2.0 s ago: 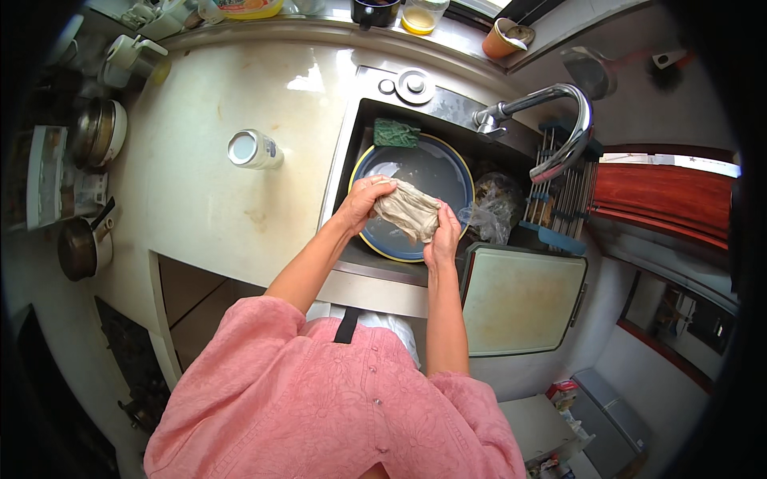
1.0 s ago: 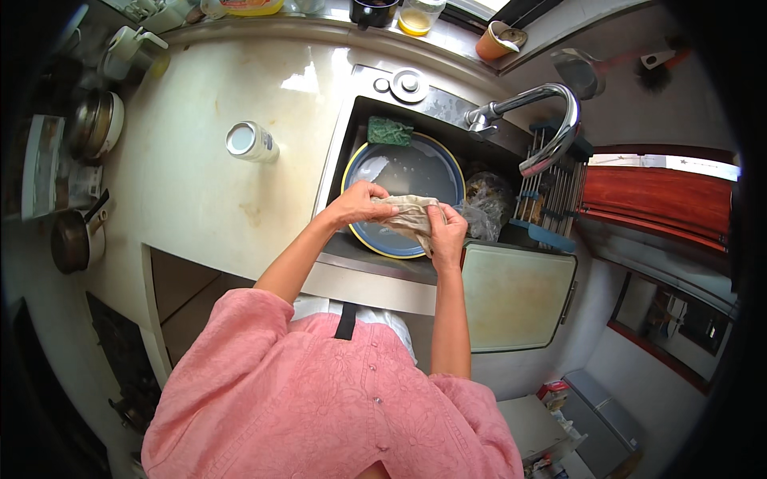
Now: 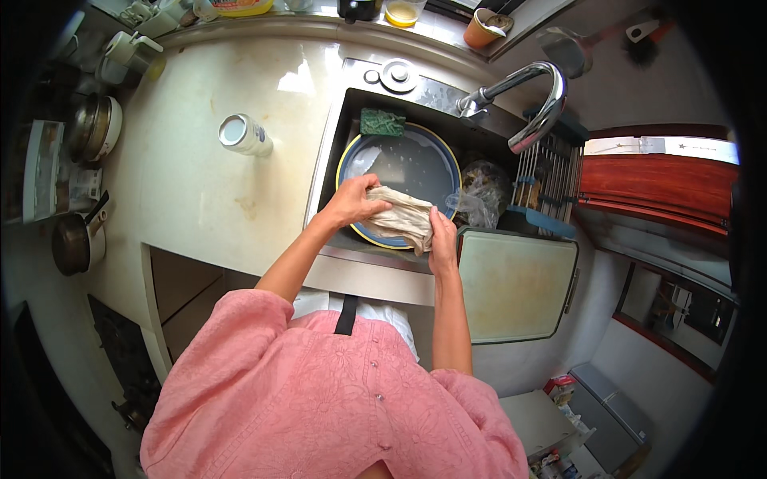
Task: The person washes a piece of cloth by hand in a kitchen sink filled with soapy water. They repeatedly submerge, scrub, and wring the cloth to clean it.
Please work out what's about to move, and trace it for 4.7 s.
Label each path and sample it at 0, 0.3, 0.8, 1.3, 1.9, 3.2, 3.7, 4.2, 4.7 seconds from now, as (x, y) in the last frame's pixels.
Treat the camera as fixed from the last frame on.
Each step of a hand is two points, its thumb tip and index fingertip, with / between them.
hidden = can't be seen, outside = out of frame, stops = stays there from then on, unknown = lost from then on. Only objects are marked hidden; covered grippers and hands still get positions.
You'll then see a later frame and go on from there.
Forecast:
beige cloth: (401, 217) (398, 215) (393, 206) (384, 195) (387, 187) (388, 202) (396, 217) (398, 213) (399, 210)
left hand: (388, 206)/(377, 199) (379, 192)/(377, 191) (374, 176)/(379, 183) (365, 175)/(389, 176) (351, 168)/(379, 166) (368, 184)/(394, 177) (360, 201)/(358, 195) (350, 180)/(357, 186) (366, 194)/(363, 185)
right hand: (433, 208)/(417, 209) (417, 220)/(419, 220) (427, 228)/(426, 217) (434, 219)/(435, 214) (429, 211)/(422, 209) (415, 203)/(405, 191) (443, 204)/(424, 199) (451, 207)/(429, 201) (454, 205)/(435, 203)

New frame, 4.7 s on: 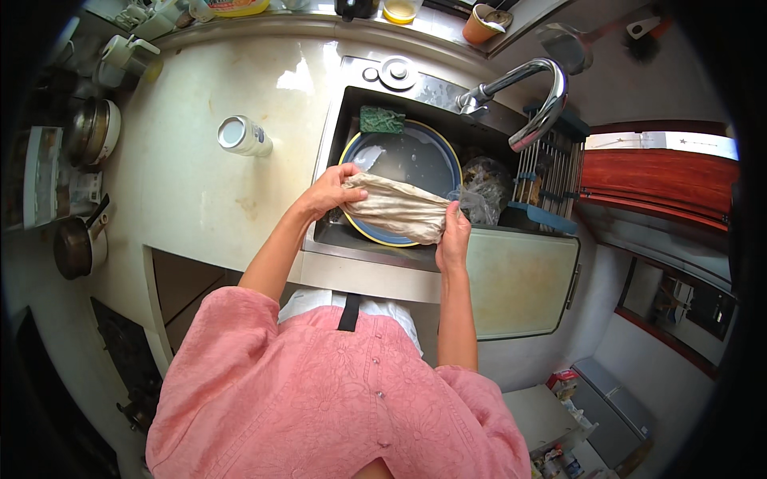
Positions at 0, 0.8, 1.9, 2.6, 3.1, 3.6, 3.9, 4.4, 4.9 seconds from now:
beige cloth: (400, 208) (400, 201) (419, 214) (407, 201) (394, 207) (379, 148) (311, 58) outside outside
left hand: (367, 193)/(364, 184) (351, 171)/(369, 160) (389, 200)/(396, 173) (358, 181)/(353, 170) (346, 175)/(343, 176) (270, 149)/(273, 126) (167, 41)/(174, 16) outside outside
right hand: (455, 202)/(436, 200) (462, 203)/(435, 195) (436, 202)/(418, 184) (431, 186)/(402, 169) (410, 186)/(387, 172) (344, 147)/(348, 116) (308, 36)/(293, 32) outside outside

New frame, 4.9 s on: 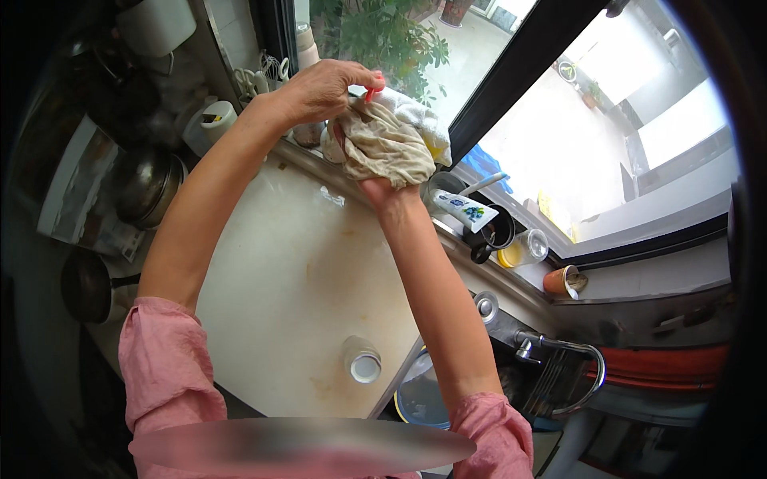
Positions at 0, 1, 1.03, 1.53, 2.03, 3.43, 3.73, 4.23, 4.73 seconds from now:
beige cloth: (383, 146) (452, 268) (461, 291) (511, 419) (495, 450) (485, 443) (483, 438) (476, 414) (482, 416)
white cloth: (418, 366) (418, 366) (418, 366) (420, 362) (421, 358) (435, 398) (452, 400) (472, 418) (486, 417)
left hand: (349, 85)/(384, 84) (356, 104)/(384, 83) (358, 112)/(384, 90) (445, 390)/(442, 384) (422, 362)/(414, 359) (444, 391)/(445, 390) (454, 399)/(459, 395) (474, 423)/(475, 423) (479, 427)/(484, 415)
right hand: (398, 118)/(374, 97) (481, 252)/(444, 224) (491, 274)/(455, 245) (535, 410)/(523, 394) (513, 441)/(503, 428) (505, 434)/(493, 422) (494, 430)/(490, 416) (474, 403)/(470, 398) (495, 403)/(487, 396)

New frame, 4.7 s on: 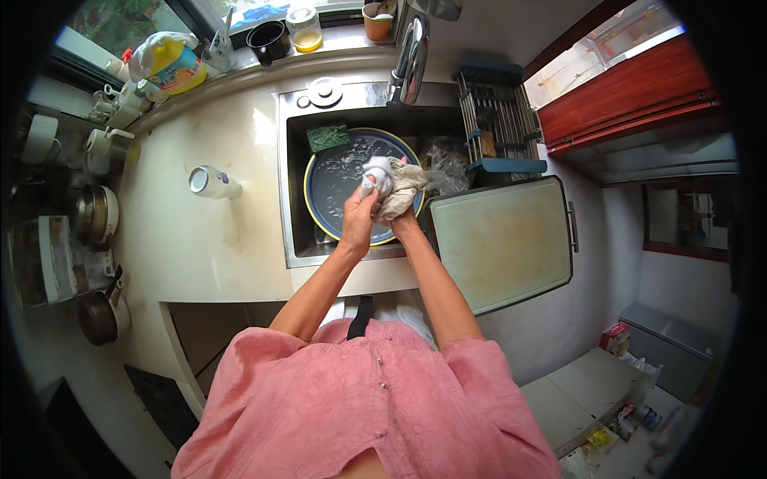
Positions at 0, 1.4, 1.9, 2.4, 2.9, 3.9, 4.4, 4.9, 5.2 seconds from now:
beige cloth: (404, 189) (376, 193) (375, 174) (396, 187) (414, 196) (403, 202) (425, 184) (373, 180) (381, 163)
white cloth: (378, 176) (345, 193) (344, 186) (380, 205) (379, 195) (373, 209) (378, 186) (363, 187) (378, 188)
left hand: (376, 189)/(382, 178) (348, 187)/(359, 174) (360, 184)/(373, 183) (375, 184)/(389, 185) (347, 177)/(371, 173) (355, 190)/(367, 184) (345, 183)/(360, 164) (359, 177)/(374, 166) (374, 187)/(387, 180)
right hand: (406, 167)/(387, 164) (401, 200)/(391, 182) (361, 203)/(370, 178) (404, 182)/(399, 180) (428, 187)/(415, 181) (417, 183)/(407, 178) (438, 174)/(433, 168) (381, 179)/(384, 168) (390, 161)/(394, 162)

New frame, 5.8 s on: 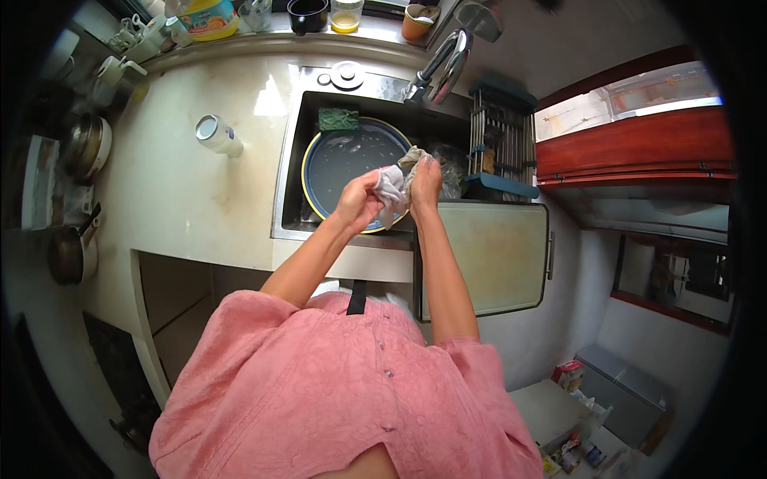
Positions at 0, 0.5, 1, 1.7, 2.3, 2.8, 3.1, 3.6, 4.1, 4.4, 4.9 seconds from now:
beige cloth: (412, 162) (401, 150) (387, 187) (384, 158) (409, 189) (386, 167) (378, 169) (388, 169) (400, 186) (399, 194) (374, 191)
white cloth: (391, 190) (384, 178) (368, 176) (368, 187) (381, 177) (371, 196) (365, 200) (369, 198) (377, 185) (375, 179) (360, 181)
left hand: (378, 174)/(394, 170) (371, 161)/(391, 160) (355, 152)/(359, 158) (365, 161)/(376, 167) (354, 172)/(366, 169) (370, 167)/(382, 173) (367, 165)/(377, 173) (371, 166)/(380, 173) (367, 189)/(366, 186) (364, 155)/(366, 166) (352, 151)/(360, 163)
right hand: (420, 156)/(416, 159) (413, 149)/(397, 148) (386, 154)/(383, 155) (375, 158)/(383, 160) (416, 156)/(413, 155) (373, 163)/(382, 169) (366, 165)/(375, 170) (375, 163)/(381, 168) (414, 157)/(407, 162) (411, 163)/(403, 165) (373, 163)/(378, 167)

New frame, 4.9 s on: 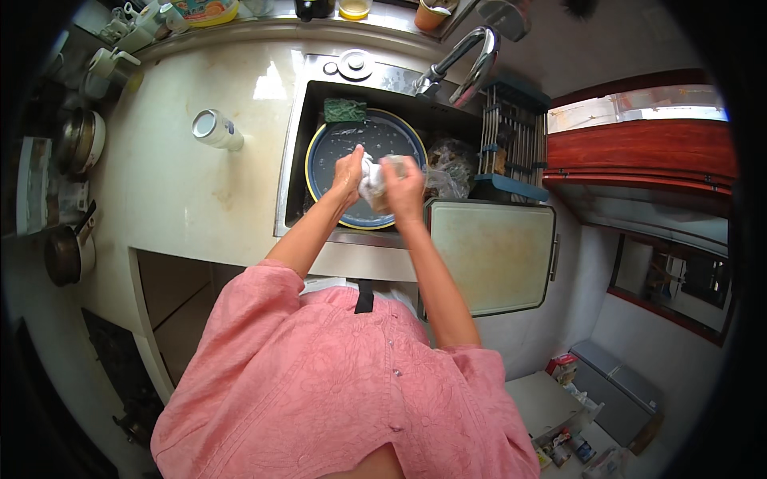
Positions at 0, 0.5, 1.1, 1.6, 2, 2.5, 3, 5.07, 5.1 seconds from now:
beige cloth: (386, 192) (371, 173) (409, 165) (407, 205) (423, 202) (412, 202) (415, 207) (379, 185) (370, 190)
white cloth: (370, 178) (372, 162) (384, 184) (384, 183) (420, 173) (393, 180) (386, 176) (373, 176) (365, 176)
left hand: (362, 146)/(370, 159) (368, 155)/(378, 161) (380, 155)/(396, 164) (381, 180)/(382, 174) (362, 184)/(366, 181) (376, 174)/(386, 168) (361, 151)/(369, 154) (366, 163)/(373, 172) (362, 163)/(368, 172)
right hand: (386, 163)/(390, 166) (368, 166)/(378, 168) (401, 161)/(408, 162) (397, 174)/(398, 169) (430, 169)/(428, 165) (408, 172)/(414, 169) (419, 170)/(421, 171) (366, 175)/(375, 181) (359, 178)/(369, 183)

